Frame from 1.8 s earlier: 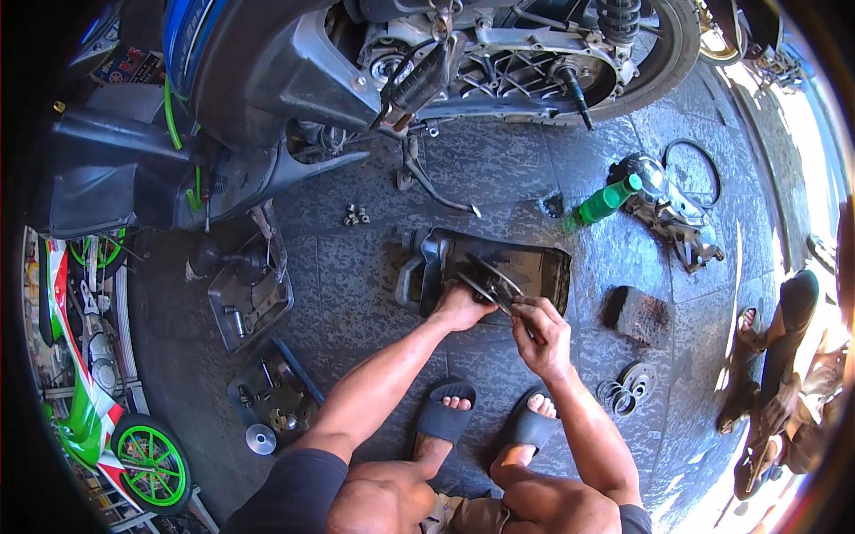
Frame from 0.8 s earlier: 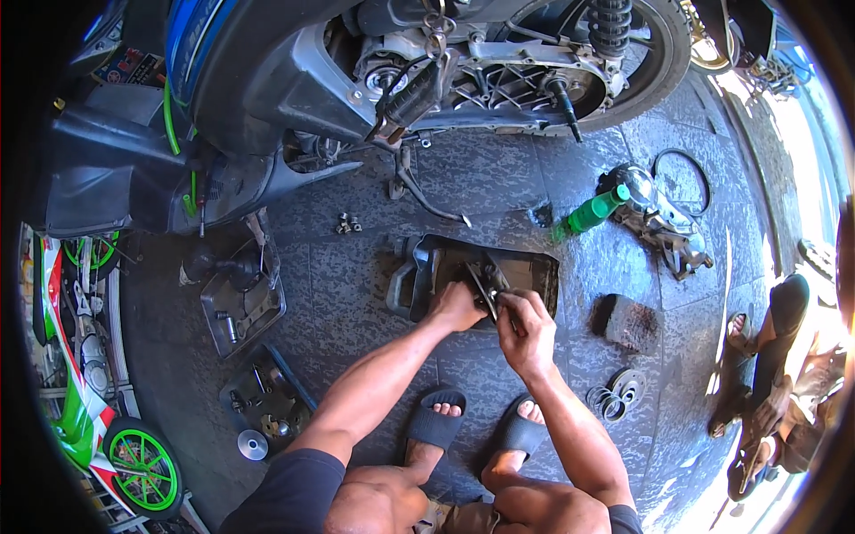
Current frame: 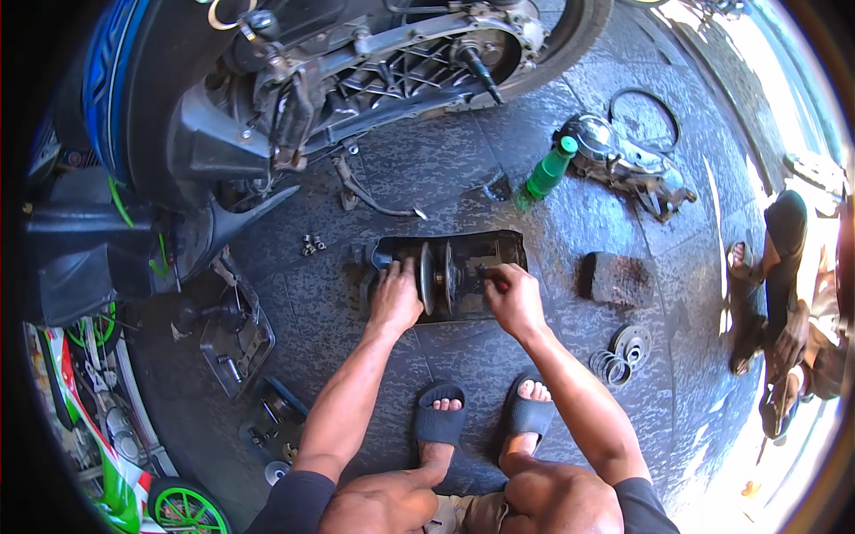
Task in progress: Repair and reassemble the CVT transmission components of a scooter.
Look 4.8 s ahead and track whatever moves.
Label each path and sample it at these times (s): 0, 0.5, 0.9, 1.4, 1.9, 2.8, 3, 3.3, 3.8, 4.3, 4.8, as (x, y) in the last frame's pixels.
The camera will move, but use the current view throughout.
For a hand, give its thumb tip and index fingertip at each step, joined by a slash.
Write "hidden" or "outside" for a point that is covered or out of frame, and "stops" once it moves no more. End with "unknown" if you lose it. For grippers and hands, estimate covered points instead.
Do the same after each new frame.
metal CVT driven pulley assembly: (434, 278) (435, 265) (423, 270) (412, 269) (416, 271) stops
small red-handled cleaning brush: (486, 275) (482, 281) (470, 281) (441, 281) (450, 271) (460, 263) (446, 275) (458, 262) (450, 264) (476, 270) (448, 260)
left hand: (413, 290)/(408, 256) (454, 270)/(432, 265) (401, 253)/(425, 254) (383, 260)/(412, 253) (389, 262)/(415, 255) (391, 263)/(413, 259) (392, 264)/(415, 260) (389, 264)/(412, 260) (394, 266)/(413, 263) stops
right hand: (490, 281)/(491, 273) (483, 287)/(485, 284) (475, 286)/(475, 284) (451, 281)/(453, 277) (454, 273)/(455, 268) (462, 266)/(463, 260) (453, 259)/(451, 259) (462, 255)/(457, 256) (455, 262)/(454, 257) (472, 267)/(472, 261) (450, 266)/(449, 259)

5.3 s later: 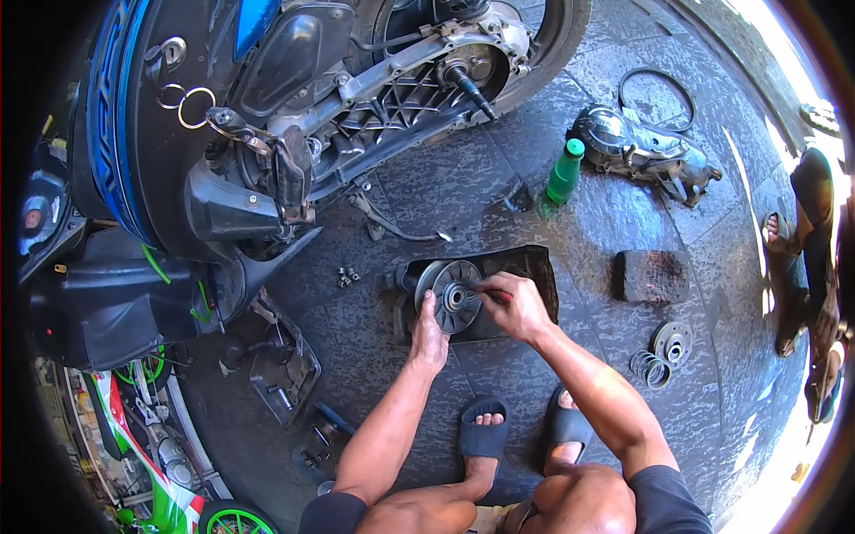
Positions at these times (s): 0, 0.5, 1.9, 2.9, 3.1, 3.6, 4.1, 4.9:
small red-handled cleaning brush: (481, 290) (473, 280) (468, 303) (469, 303) (473, 307) (471, 311) (472, 308) (476, 305)
right hand: (487, 298)/(483, 289) (467, 289)/(464, 280) (461, 302)/(459, 301) (471, 302)/(468, 303) (475, 303)/(471, 303) (469, 318)/(468, 317) (474, 314)/(473, 314) (480, 313)/(478, 305)

